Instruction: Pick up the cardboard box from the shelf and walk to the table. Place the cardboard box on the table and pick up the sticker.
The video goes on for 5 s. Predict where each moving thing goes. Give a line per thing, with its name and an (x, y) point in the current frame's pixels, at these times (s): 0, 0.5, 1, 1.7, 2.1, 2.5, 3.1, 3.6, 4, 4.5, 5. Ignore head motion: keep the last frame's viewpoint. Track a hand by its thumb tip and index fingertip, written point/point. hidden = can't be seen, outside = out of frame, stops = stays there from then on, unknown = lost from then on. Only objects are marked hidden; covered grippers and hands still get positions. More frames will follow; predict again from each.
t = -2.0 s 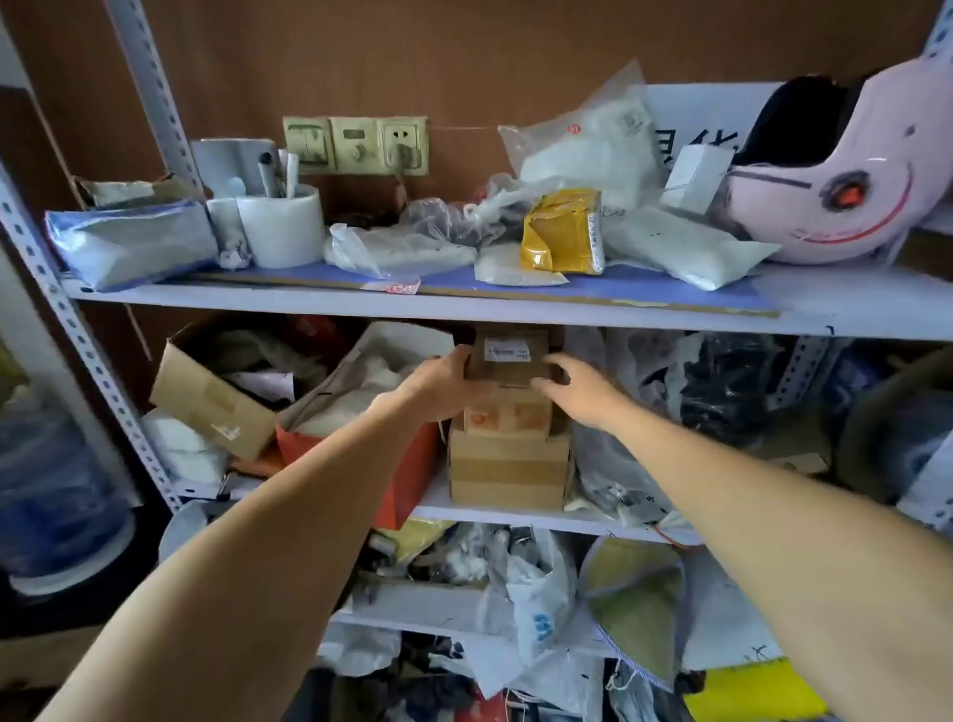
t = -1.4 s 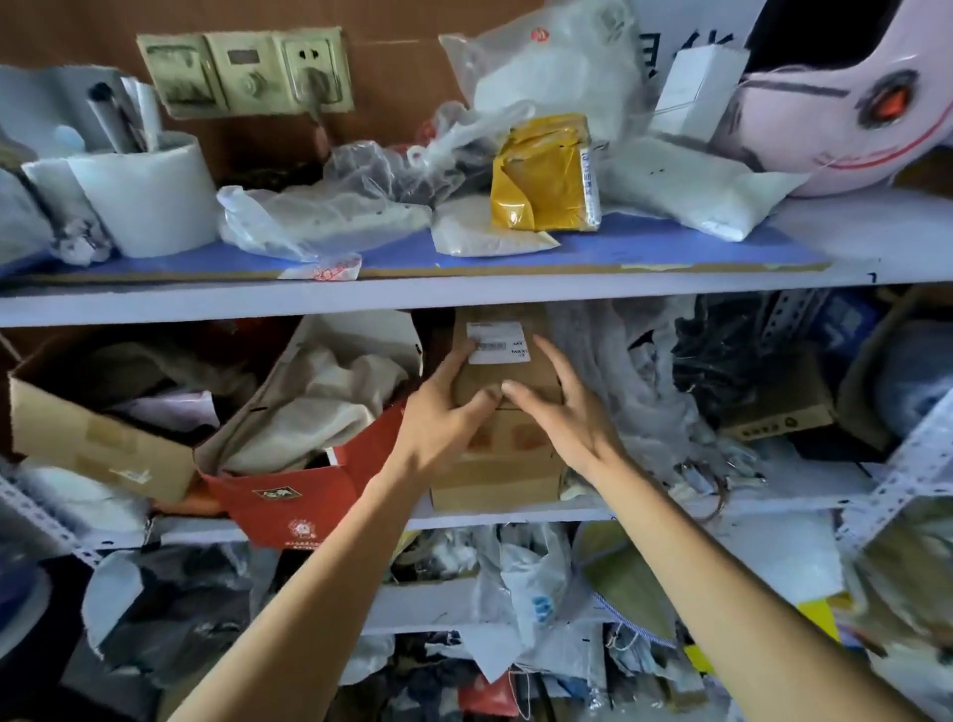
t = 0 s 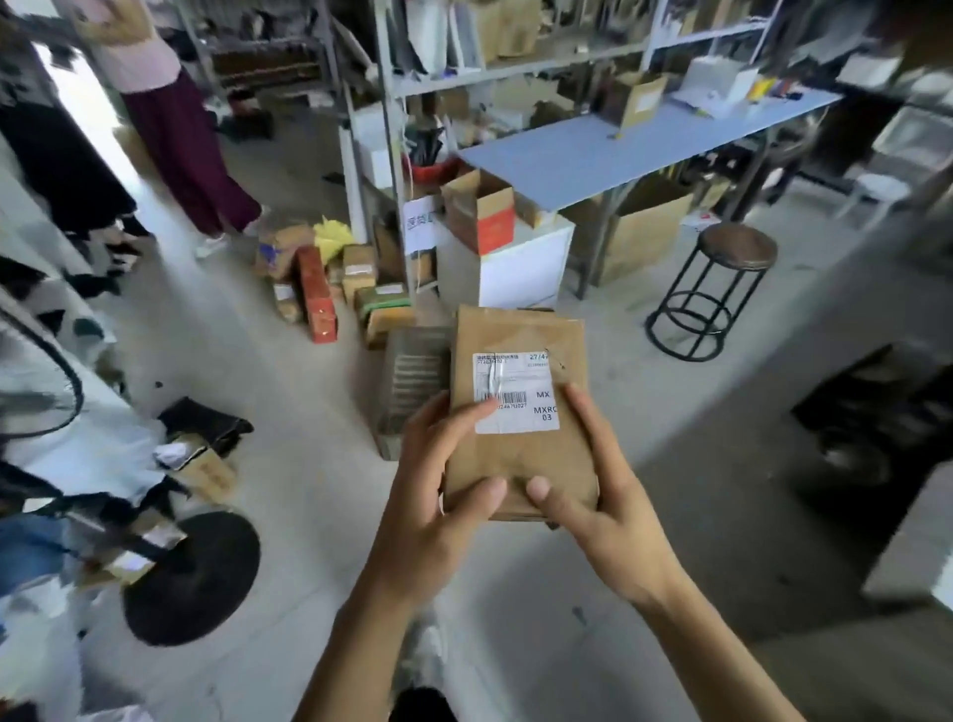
small sealed cardboard box with white label: (518, 409) (637, 264) (755, 184) (735, 97) (713, 79) (671, 70) (617, 77) (605, 127) (610, 128) (599, 133) (596, 132)
left hand: (498, 476)/(497, 403) (609, 289)/(626, 252) (732, 204)/(746, 177) (723, 111)/(731, 91) (710, 87)/(713, 72) (673, 73)/(668, 55) (628, 74)/(613, 67) (620, 132)/(602, 122) (635, 132)/(619, 122) (601, 140)/(596, 124) (628, 136)/(630, 133)
right hand: (529, 483)/(563, 383) (626, 298)/(670, 254) (750, 203)/(786, 171) (737, 105)/(753, 80) (720, 82)/(727, 68) (681, 72)/(680, 58) (630, 75)/(622, 67) (618, 122)/(609, 113) (623, 124)/(612, 118) (618, 136)/(608, 121) (629, 132)/(622, 121)

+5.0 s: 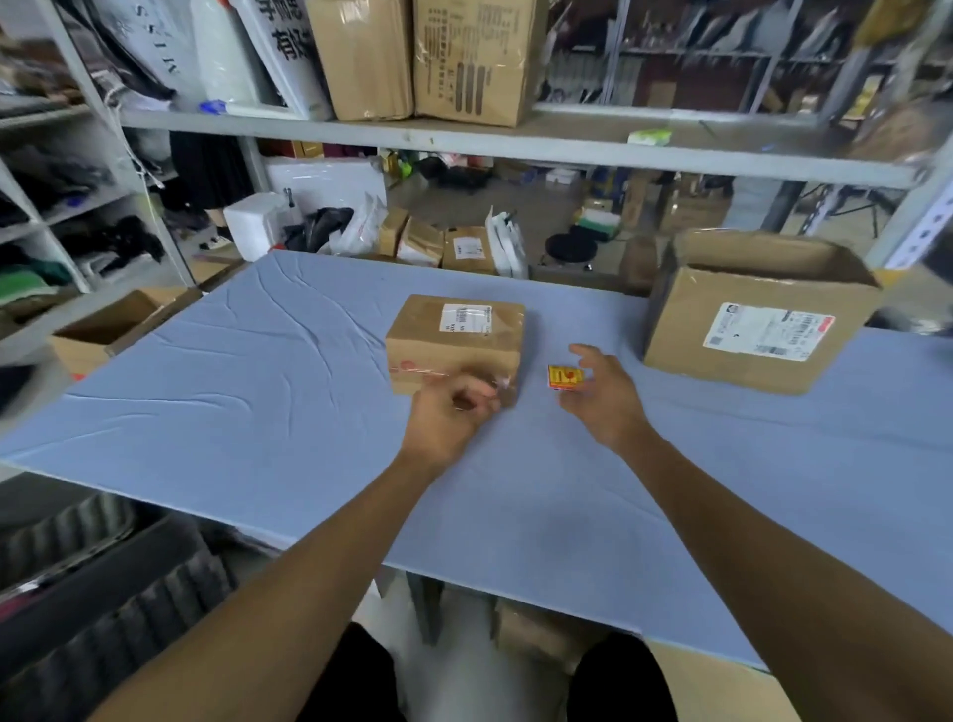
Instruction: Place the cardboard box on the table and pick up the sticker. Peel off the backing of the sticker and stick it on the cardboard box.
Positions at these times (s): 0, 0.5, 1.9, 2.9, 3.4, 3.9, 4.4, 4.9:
yellow and red fragile sticker: hidden hidden (472, 456) (483, 444) (484, 445) (483, 446) (471, 446) (474, 421)
white sticker backing paper: hidden hidden hidden hidden hidden hidden (483, 439) (504, 434)
left hand: (486, 409)/(490, 403) (554, 385)/(555, 374) (466, 439)/(469, 423) (473, 447)/(483, 442) (473, 447)/(484, 444) (472, 447)/(485, 443) (451, 439)/(464, 443) (445, 433)/(455, 435)
right hand: (561, 399)/(565, 353) (564, 376)/(581, 381) (488, 440)/(486, 445) (494, 447)/(481, 450) (493, 448)/(480, 451) (496, 448)/(481, 450) (497, 447)/(482, 449) (540, 435)/(533, 447)

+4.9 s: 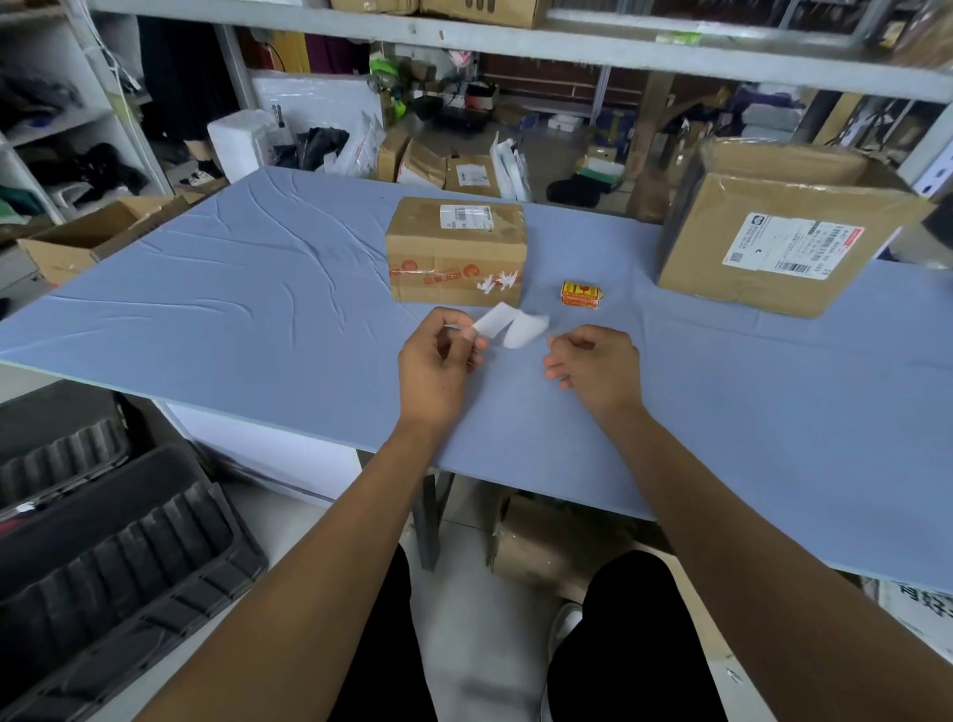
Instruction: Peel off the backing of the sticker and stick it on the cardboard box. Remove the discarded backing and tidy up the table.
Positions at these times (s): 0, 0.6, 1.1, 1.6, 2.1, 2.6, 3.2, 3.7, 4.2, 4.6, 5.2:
yellow and red fragile sticker: (493, 320) (506, 354) (502, 357) (485, 342) (496, 321) (497, 289) stops
white sticker backing paper: (526, 329) (518, 356) (511, 378) (535, 379) (551, 453) stops
left hand: (463, 330)/(472, 333) (487, 351)/(485, 339) (479, 348)/(489, 330) (467, 349)/(479, 333) (476, 310)/(480, 300) (476, 279)/(463, 269) (483, 274)/(467, 277) (504, 279)/(444, 222) (498, 293)/(441, 232) (496, 266)/(442, 233) (498, 347)/(482, 327)
right hand: (559, 340)/(551, 352) (536, 322)/(526, 331) (526, 358)/(509, 343) (554, 347)/(545, 368) (512, 310)/(512, 316) (507, 271)/(519, 287) (495, 292)/(515, 230) (504, 271)/(514, 235) (495, 296)/(513, 228) (506, 269)/(515, 228) (545, 333)/(536, 331)

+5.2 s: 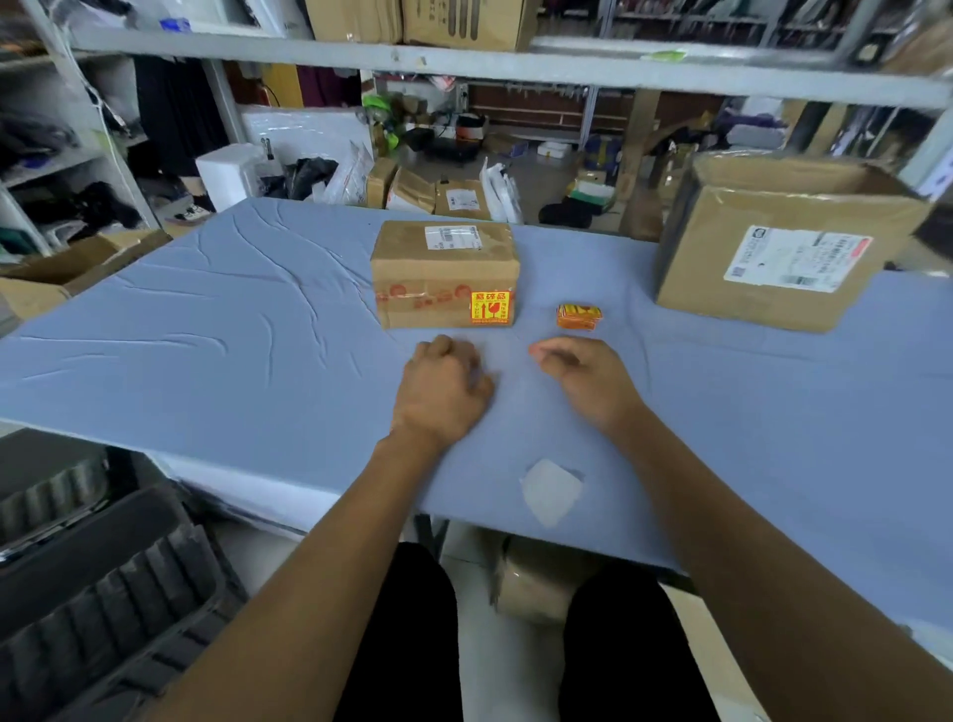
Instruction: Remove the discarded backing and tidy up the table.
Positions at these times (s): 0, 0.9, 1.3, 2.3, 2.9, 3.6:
white sticker backing paper: (551, 491) (566, 457) (572, 436) (680, 319) hidden hidden
left hand: (490, 373)/(472, 352) (558, 441)/(572, 438) (568, 426)/(578, 417) (681, 313)/(672, 326) (707, 153)/(727, 170) (427, 270)/(420, 256)
right hand: (539, 357)/(529, 355) (581, 434)/(577, 441) (583, 432)/(584, 433) (755, 308)/(730, 299) (816, 145)/(807, 160) (501, 288)/(502, 247)

